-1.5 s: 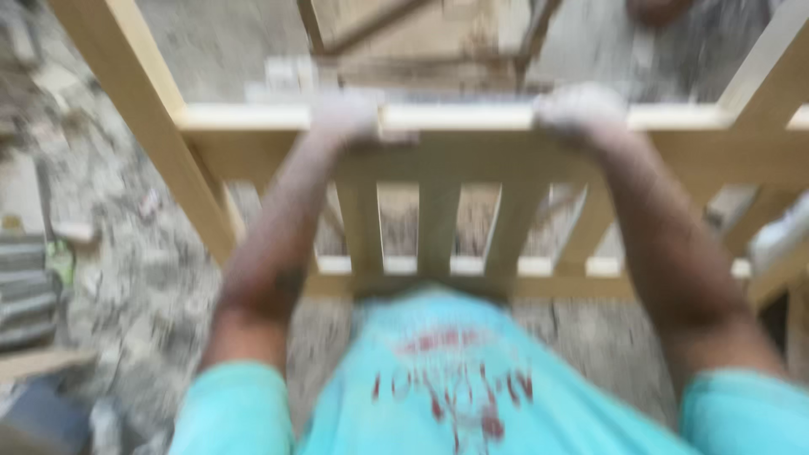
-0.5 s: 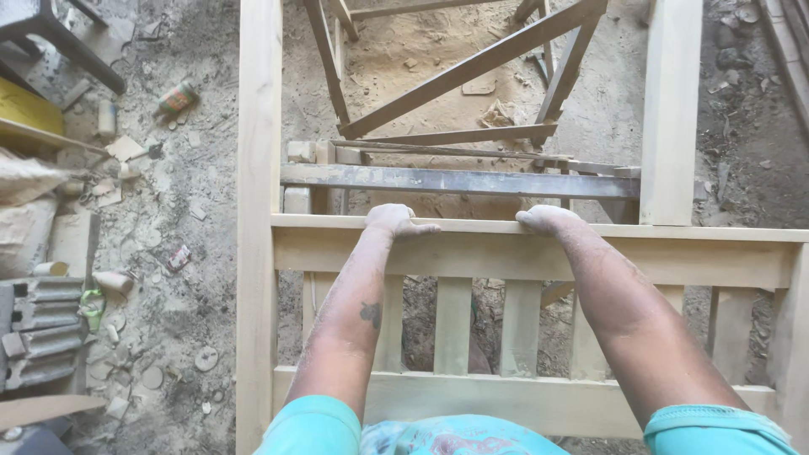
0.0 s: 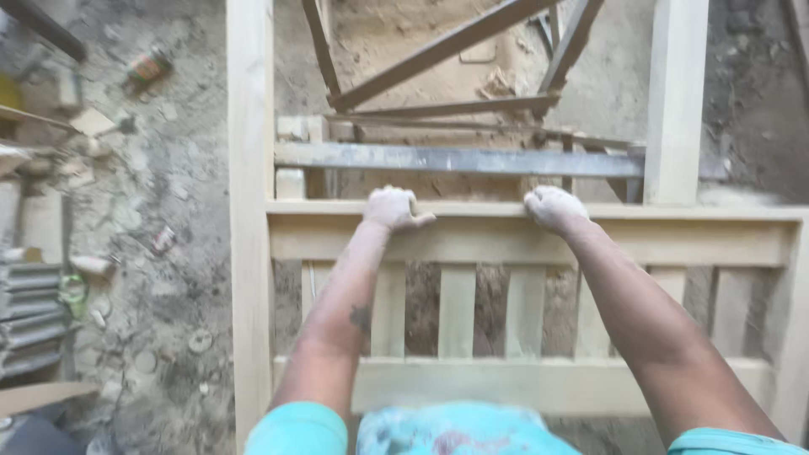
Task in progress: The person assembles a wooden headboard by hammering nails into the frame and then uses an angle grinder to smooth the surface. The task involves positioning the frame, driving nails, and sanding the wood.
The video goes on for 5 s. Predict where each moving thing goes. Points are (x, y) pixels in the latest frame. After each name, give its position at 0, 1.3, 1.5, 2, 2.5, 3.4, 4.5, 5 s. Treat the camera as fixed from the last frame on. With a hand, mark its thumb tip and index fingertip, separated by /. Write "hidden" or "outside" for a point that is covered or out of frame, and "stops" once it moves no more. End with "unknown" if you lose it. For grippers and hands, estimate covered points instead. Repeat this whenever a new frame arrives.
slatted wooden frame: (487, 238) (536, 212) (540, 183) (543, 163) (404, 129) stops
left hand: (427, 208)/(408, 196) (385, 370)/(389, 356) (391, 358)/(393, 343) (408, 348)/(400, 343) (452, 413)/(449, 411) (430, 437)/(418, 427) outside outside
right hand: (536, 210)/(539, 205) (697, 360)/(685, 356) (694, 338)/(681, 337) (681, 329)/(668, 327) (637, 405)/(632, 408) outside outside outside

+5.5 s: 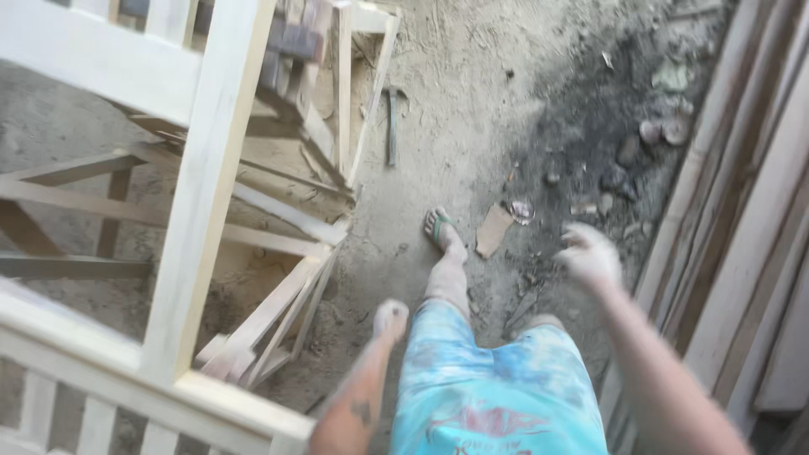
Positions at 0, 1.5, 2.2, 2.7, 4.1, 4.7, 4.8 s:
blue-handled claw hammer: (392, 120) (546, 113) (521, 139) (532, 136) outside outside outside
left hand: (407, 296)/(406, 298) (467, 125)/(471, 133) (383, 124)/(383, 129) (383, 121)/(383, 123) (292, 26)/(303, 30) (292, 30)/(297, 39) (290, 33)/(295, 42)
right hand: (566, 255)/(567, 232) (492, 80)/(490, 84) (483, 94)/(479, 99) (489, 95)/(485, 99) outside outside outside

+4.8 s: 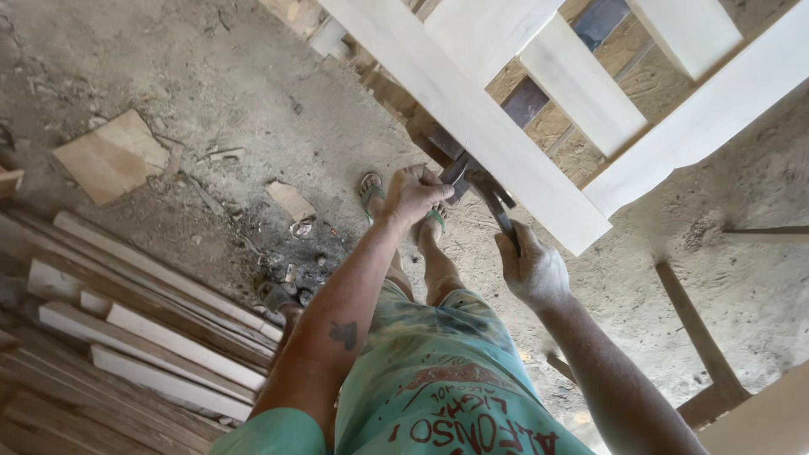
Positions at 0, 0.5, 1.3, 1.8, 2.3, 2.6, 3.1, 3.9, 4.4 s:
blue-handled claw hammer: (506, 227) (506, 220) (498, 226) (519, 246) (400, 72) outside outside outside outside
metal nail: (459, 174) (458, 175) (456, 183) (466, 169) (354, 35) outside outside outside outside
left hand: (448, 188)/(440, 188) (449, 187)/(436, 188) (448, 187)/(434, 187) (445, 174)/(442, 169) (246, 126)/(258, 118) outside outside outside outside
right hand: (501, 240)/(507, 226) (502, 230)/(507, 217) (492, 230)/(499, 229) (511, 241)/(507, 242) (391, 79)/(390, 88) outside outside outside outside

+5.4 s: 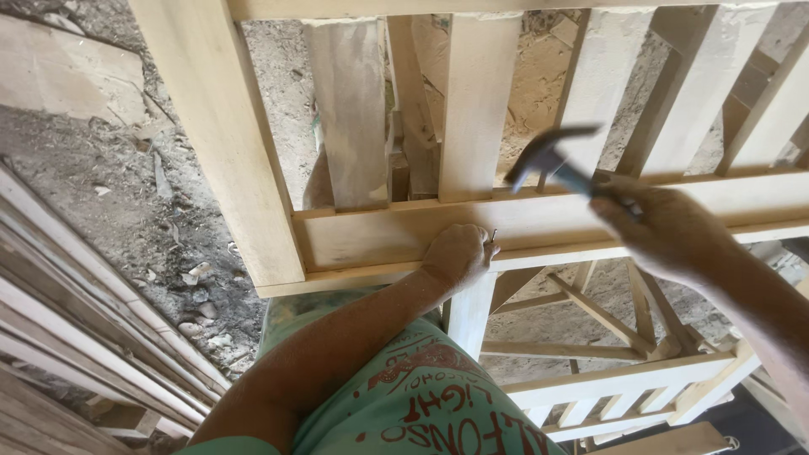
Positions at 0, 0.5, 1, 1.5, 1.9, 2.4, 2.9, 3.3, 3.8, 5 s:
blue-handled claw hammer: (594, 190) (563, 231) (572, 222) (618, 174) (662, 156) (575, 222) (616, 182) (584, 233) (684, 169) (592, 217)
left hand: (498, 245)/(482, 250) (501, 252)/(484, 253) (447, 277)/(451, 261) (445, 276)/(451, 260) (448, 279)/(453, 264) (450, 274)/(453, 261) (452, 279)/(457, 261) (451, 266)/(454, 246) (455, 278)/(456, 256) (462, 284)/(453, 262)
right hand: (590, 209)/(588, 216) (579, 233)/(585, 244) (577, 238)/(594, 247) (609, 200)/(616, 219) (617, 196)/(612, 207) (591, 239)/(602, 250) (610, 217)/(623, 234) (588, 251)/(602, 253) (630, 197)/(632, 215) (597, 230)/(606, 251)

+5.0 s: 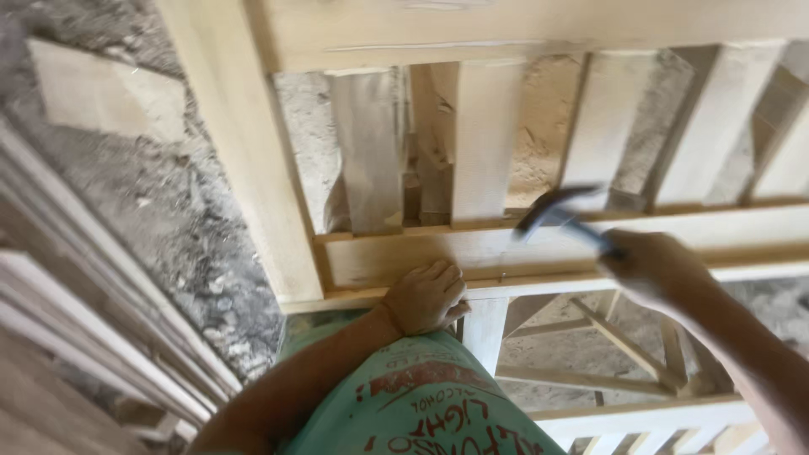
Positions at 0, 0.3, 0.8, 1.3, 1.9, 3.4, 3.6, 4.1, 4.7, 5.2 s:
blue-handled claw hammer: (600, 243) (578, 345) (594, 256) (604, 231) (655, 216) (603, 247) (574, 283) (652, 214) (596, 245) (582, 274)
right hand: (605, 256)/(614, 278) (588, 313)/(593, 318) (597, 269)/(606, 275) (608, 264)/(613, 273) (613, 250)/(616, 271) (610, 258)/(603, 252) (595, 273)/(599, 283) (609, 247)/(612, 270) (603, 263)/(599, 262) (604, 259)/(600, 260)

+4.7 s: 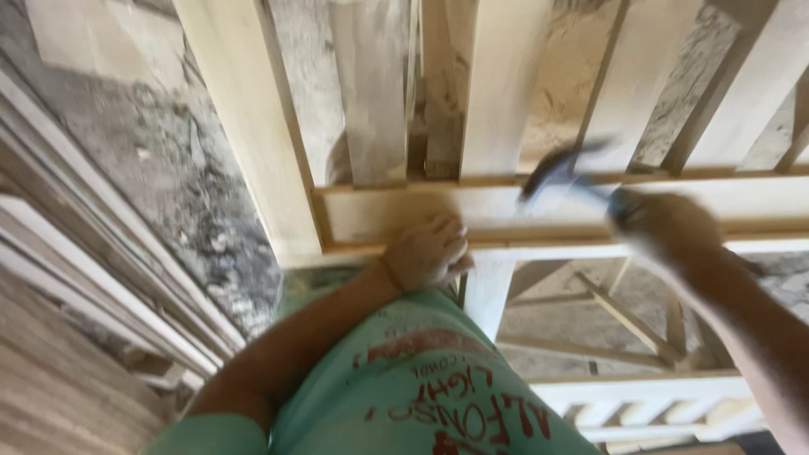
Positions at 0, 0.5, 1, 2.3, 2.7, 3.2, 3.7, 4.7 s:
slatted wooden frame: (537, 212) (537, 212) (537, 212) (501, 309) (491, 317) (485, 273) (503, 288) (483, 316)
blue-handled claw hammer: (607, 200) (592, 231) (602, 225) outside outside (507, 378) (501, 320) (500, 404)
left hand: (472, 268)/(460, 247) (471, 273)/(457, 255) (469, 274)/(457, 252) (473, 272)/(474, 252) (420, 269)/(449, 259) (263, 244)/(271, 217) (287, 224)/(301, 202) (310, 209)/(294, 179)
right hand: (614, 219)/(610, 219) (615, 214)/(611, 216) (602, 223)/(601, 226) outside outside (507, 372)/(501, 377) (496, 306)/(485, 306) (512, 392)/(504, 387)

